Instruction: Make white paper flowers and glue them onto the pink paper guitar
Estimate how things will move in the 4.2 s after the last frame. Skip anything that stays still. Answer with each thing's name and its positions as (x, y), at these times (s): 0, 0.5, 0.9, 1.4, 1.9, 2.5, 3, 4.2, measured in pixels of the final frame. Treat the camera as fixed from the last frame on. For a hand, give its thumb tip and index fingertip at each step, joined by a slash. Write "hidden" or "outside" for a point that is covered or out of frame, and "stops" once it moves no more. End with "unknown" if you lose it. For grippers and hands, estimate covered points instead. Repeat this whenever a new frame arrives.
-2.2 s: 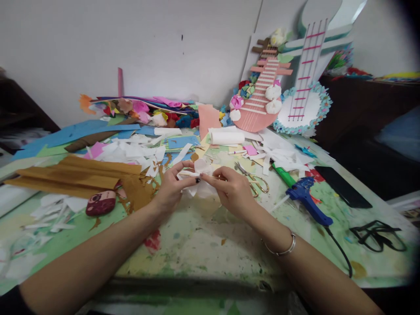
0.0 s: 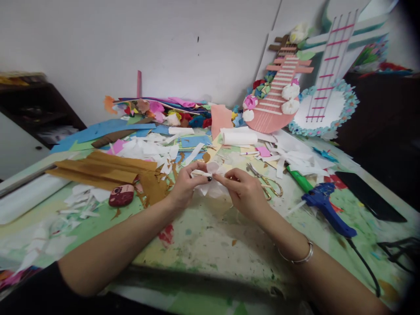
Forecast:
white paper flower: (212, 182) (213, 180) (214, 179) (213, 179) (215, 179) (211, 174) (216, 185) (217, 194)
thin wooden stick: (211, 175) (212, 175) (212, 174) (211, 173) (213, 175) (225, 173) (233, 169) (222, 177)
left hand: (211, 180)/(209, 172) (211, 179)/(208, 172) (214, 176)/(208, 169) (215, 174)/(207, 165) (217, 178)/(208, 165) (215, 176)/(204, 162) (220, 186)/(214, 171) (219, 178)/(217, 176)
right hand: (230, 181)/(213, 177) (227, 180)/(213, 176) (228, 180)/(214, 175) (229, 179)/(214, 175) (230, 180)/(215, 175) (242, 173)/(225, 159) (243, 172)/(230, 162) (228, 178)/(220, 176)

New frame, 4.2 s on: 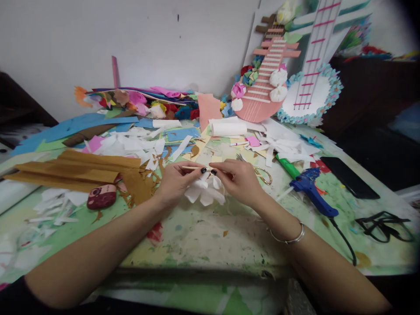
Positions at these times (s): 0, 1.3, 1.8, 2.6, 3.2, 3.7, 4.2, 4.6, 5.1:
white paper flower: (205, 187) (207, 187) (206, 185) (206, 185) (205, 177) (206, 182) (205, 183) (204, 183) (196, 169)
thin wooden stick: (210, 169) (210, 173) (210, 174) (212, 174) (212, 170) (212, 171) (212, 172) (212, 172) (215, 155)
left hand: (206, 170)/(204, 168) (208, 175)/(208, 171) (206, 178)/(206, 171) (208, 178)/(206, 170) (205, 174)/(207, 168) (205, 175)/(206, 171) (206, 175)/(206, 172) (206, 174)/(206, 171) (194, 163)/(189, 159)
right hand: (216, 170)/(208, 168) (216, 175)/(217, 178) (214, 175)/(214, 178) (214, 175)/(217, 179) (217, 171)/(216, 175) (215, 172)/(215, 176) (215, 172)/(215, 176) (215, 172)/(215, 176) (232, 153)/(231, 143)

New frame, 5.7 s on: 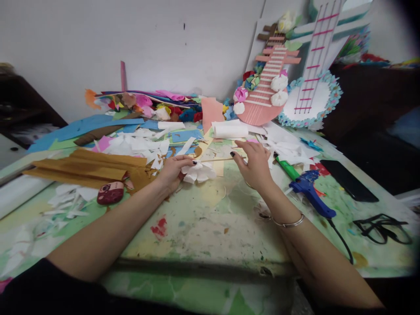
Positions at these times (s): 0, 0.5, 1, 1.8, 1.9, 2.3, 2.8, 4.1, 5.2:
white paper flower: (198, 172) (198, 173) (201, 176) (202, 177) (202, 177) (197, 172) (206, 178) (208, 178) (206, 182)
thin wooden stick: (219, 160) (218, 162) (216, 166) (220, 167) (220, 167) (232, 162) (222, 146) (223, 155) (221, 165)
left hand: (196, 165)/(193, 161) (197, 166)/(194, 162) (201, 169)/(198, 165) (202, 169)/(200, 165) (203, 169)/(200, 166) (197, 164)/(194, 162) (202, 168)/(201, 164) (207, 164)/(204, 164) (203, 160)/(200, 161)
right hand: (234, 153)/(234, 144) (233, 155)/(231, 152) (225, 164)/(222, 156) (229, 164)/(228, 171) (229, 165)/(228, 172) (247, 160)/(245, 167) (217, 171)/(224, 169) (229, 157)/(220, 157) (232, 165)/(222, 163)

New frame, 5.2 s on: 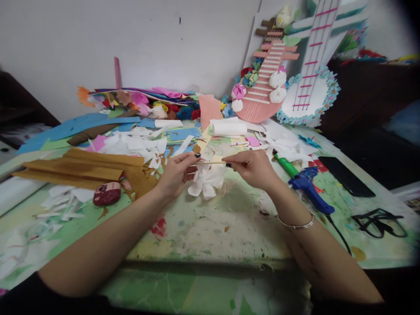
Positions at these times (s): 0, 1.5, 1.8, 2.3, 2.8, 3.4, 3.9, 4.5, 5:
white paper flower: (206, 180) (204, 174) (207, 176) (212, 178) (216, 182) (219, 180) (218, 181) (217, 177) (214, 179)
thin wooden stick: (221, 163) (218, 160) (219, 162) (222, 158) (226, 161) (227, 161) (228, 159) (228, 151) (233, 159)
left hand: (203, 158)/(200, 159) (204, 161)/(205, 158) (205, 165)/(205, 160) (206, 166)/(205, 162) (210, 173)/(211, 169) (208, 173)/(213, 174) (207, 173)/(212, 170) (208, 172)/(205, 166) (209, 175)/(204, 171)
right hand: (233, 162)/(222, 161) (233, 158)/(228, 161) (232, 158)/(228, 163) (230, 154)/(231, 154) (232, 154)/(234, 158) (231, 155)/(233, 158) (231, 154)/(233, 157) (228, 155)/(253, 123) (230, 153)/(227, 162)

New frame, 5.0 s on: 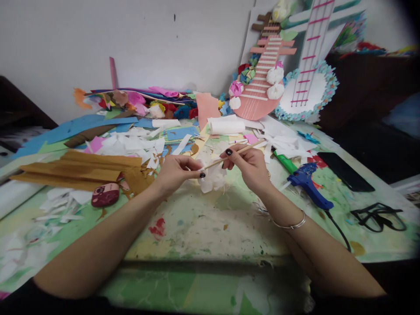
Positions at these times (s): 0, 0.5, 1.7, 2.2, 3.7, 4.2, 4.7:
white paper flower: (212, 178) (212, 179) (214, 167) (214, 168) (216, 179) stops
thin wooden stick: (230, 157) (230, 157) (215, 142) (217, 140) (239, 198) (231, 171) (227, 166)
left hand: (206, 173)/(202, 169) (207, 174)/(204, 171) (203, 165)/(203, 163) (204, 166)/(203, 164) (207, 174)/(211, 176) (204, 170)/(210, 171) (207, 175)/(206, 173)
right hand: (227, 150)/(224, 159) (225, 151)/(225, 162) (212, 170)/(212, 159) (211, 171)/(213, 162) (215, 168)/(219, 169) (213, 170)/(218, 170) (226, 152)/(221, 162)

